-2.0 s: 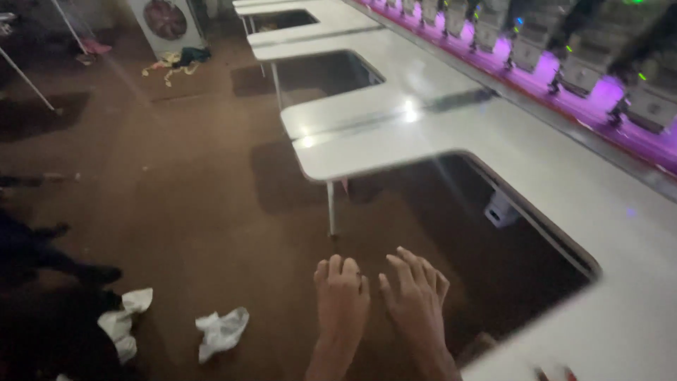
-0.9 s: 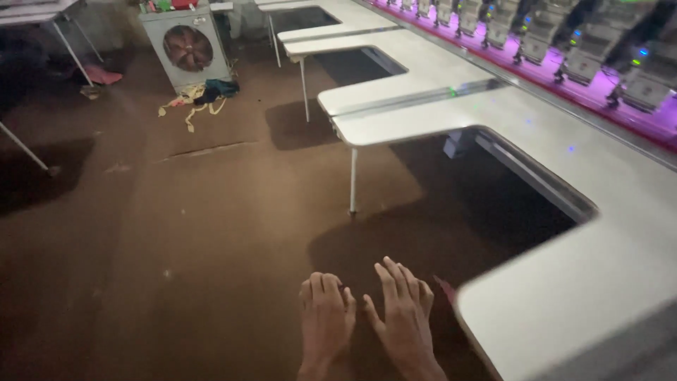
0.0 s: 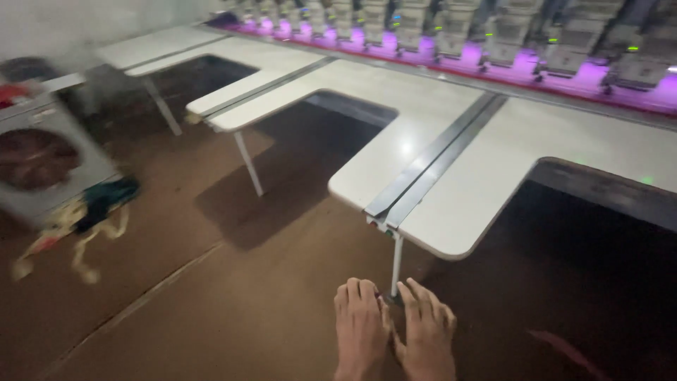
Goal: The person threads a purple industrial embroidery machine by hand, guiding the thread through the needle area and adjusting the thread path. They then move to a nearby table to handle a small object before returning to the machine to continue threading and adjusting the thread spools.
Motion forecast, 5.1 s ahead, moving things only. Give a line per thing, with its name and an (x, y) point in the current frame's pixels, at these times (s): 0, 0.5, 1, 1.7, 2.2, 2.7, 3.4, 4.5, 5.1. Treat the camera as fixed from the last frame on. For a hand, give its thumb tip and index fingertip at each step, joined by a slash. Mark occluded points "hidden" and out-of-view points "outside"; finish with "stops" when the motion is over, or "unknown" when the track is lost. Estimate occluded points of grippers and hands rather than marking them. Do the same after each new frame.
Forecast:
left hand: (377, 301)/(377, 300) (350, 254)/(349, 250) (366, 257)/(359, 254) (359, 226)/(355, 220) (321, 201)/(319, 196) (303, 152)/(297, 155) (324, 89)/(326, 83) (374, 32)/(375, 34) (394, 27)/(396, 28)
right hand: (391, 318)/(401, 286) (364, 266)/(376, 249) (379, 252)/(389, 235) (373, 237)/(384, 232) (333, 212)/(343, 193) (301, 159)/(307, 144) (326, 96)/(332, 84) (377, 34)/(379, 25) (393, 15)/(391, 4)

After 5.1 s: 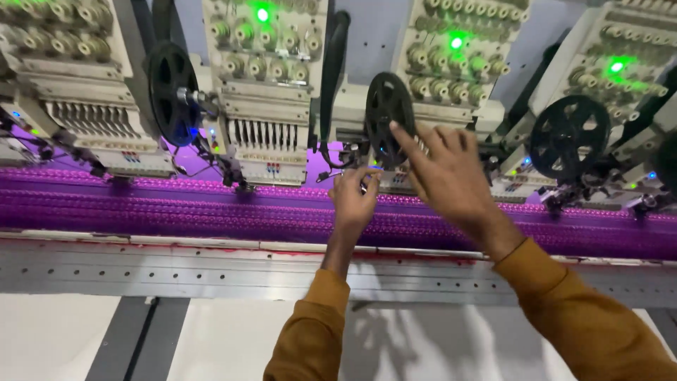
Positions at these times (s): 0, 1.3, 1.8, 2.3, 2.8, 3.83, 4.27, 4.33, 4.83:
black spoked sequin reel: (172, 93) (172, 93) (172, 93) (172, 93) (172, 93) (178, 92) (184, 102) stops
left hand: (379, 178)/(379, 175) (277, 266)/(279, 265) (224, 268)/(231, 267) (220, 174)/(213, 150) (225, 174)/(220, 150) (198, 151)/(201, 150) (217, 212)/(222, 220) (245, 231)/(234, 226) (255, 196)/(245, 178)
right hand: (412, 175)/(390, 134) (385, 165)/(387, 162) (401, 170)/(401, 167) (230, 161)/(232, 154) (221, 146)/(228, 145) (184, 147)/(156, 114) outside outside outside

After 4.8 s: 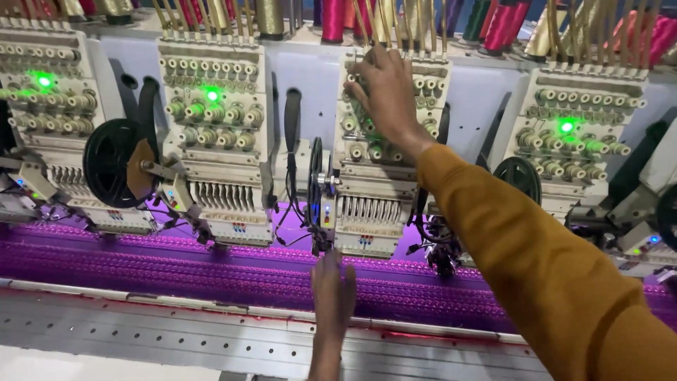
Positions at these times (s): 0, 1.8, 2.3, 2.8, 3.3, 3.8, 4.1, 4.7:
left hand: (348, 266)/(337, 247) (332, 274)/(335, 281) (336, 274)/(336, 271) (332, 258)/(332, 247) (341, 251)/(342, 234) (341, 244)/(346, 234) (341, 246)/(345, 234) (330, 300)/(328, 289)

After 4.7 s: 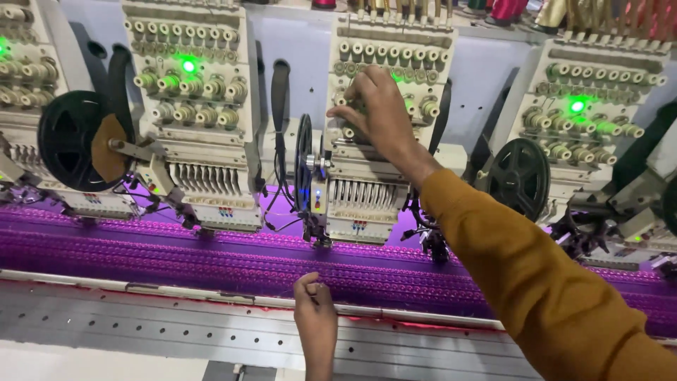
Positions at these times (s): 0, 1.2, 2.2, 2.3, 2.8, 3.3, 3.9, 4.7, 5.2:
cream thread tension knob: hidden hidden hidden hidden (532, 118) (532, 118) (521, 119) (512, 115) (512, 115)
left hand: (319, 288)/(318, 277) (318, 254)/(322, 243) (336, 231)/(337, 218) (338, 232)/(332, 218) (405, 285)/(410, 284) (481, 255)/(473, 234) (478, 246)/(462, 231) (466, 229)/(469, 231) (467, 236)/(467, 232)
right hand: (330, 112)/(347, 96) (354, 111)/(364, 118) (358, 113)/(372, 119) (355, 114)/(371, 120) (455, 295)/(467, 293) (532, 136)/(546, 117) (522, 128)/(538, 113) (506, 198)/(500, 192) (499, 208)/(501, 204)

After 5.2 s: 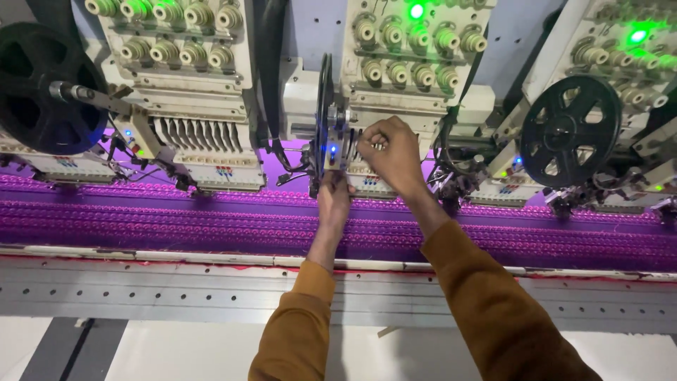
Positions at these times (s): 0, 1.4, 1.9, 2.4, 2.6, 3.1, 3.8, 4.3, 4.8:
cream thread tension knob: (365, 31) (366, 33) (363, 32) (369, 37) (370, 32) (384, 30) (547, 53) (556, 54) (572, 57)
left hand: (345, 179)/(349, 175) (346, 179)/(350, 180) (344, 178)/(350, 182) (342, 172)/(348, 171) (341, 169)/(349, 166) (329, 190)/(328, 189) (480, 205)/(477, 189) (490, 190)/(490, 185) (485, 186)/(490, 190)
right hand: (362, 147)/(364, 142) (356, 47)/(362, 27) (358, 48)/(362, 25) (353, 51)/(365, 17) (359, 37)/(365, 19) (439, 257)/(443, 251) (567, 65)/(591, 53) (563, 70)/(587, 72) (562, 67)/(593, 46)

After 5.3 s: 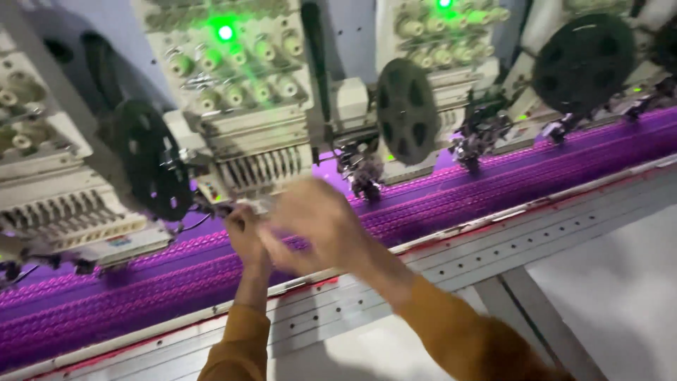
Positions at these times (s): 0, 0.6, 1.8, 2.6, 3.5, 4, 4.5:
cream thread tension knob: (407, 28) (423, 30) (413, 32) (419, 29) (416, 30) (193, 69) hidden
left hand: (246, 208)/(249, 211) (383, 184)/(382, 180) (389, 164)/(390, 163) (392, 166)/(383, 169) (390, 173)/(379, 174) (355, 263)/(360, 270) outside
right hand: (261, 229)/(271, 223) (422, 42)/(431, 25) (400, 50)/(410, 19) (408, 45)/(423, 18) (408, 51)/(418, 22) (464, 137)/(462, 121) outside

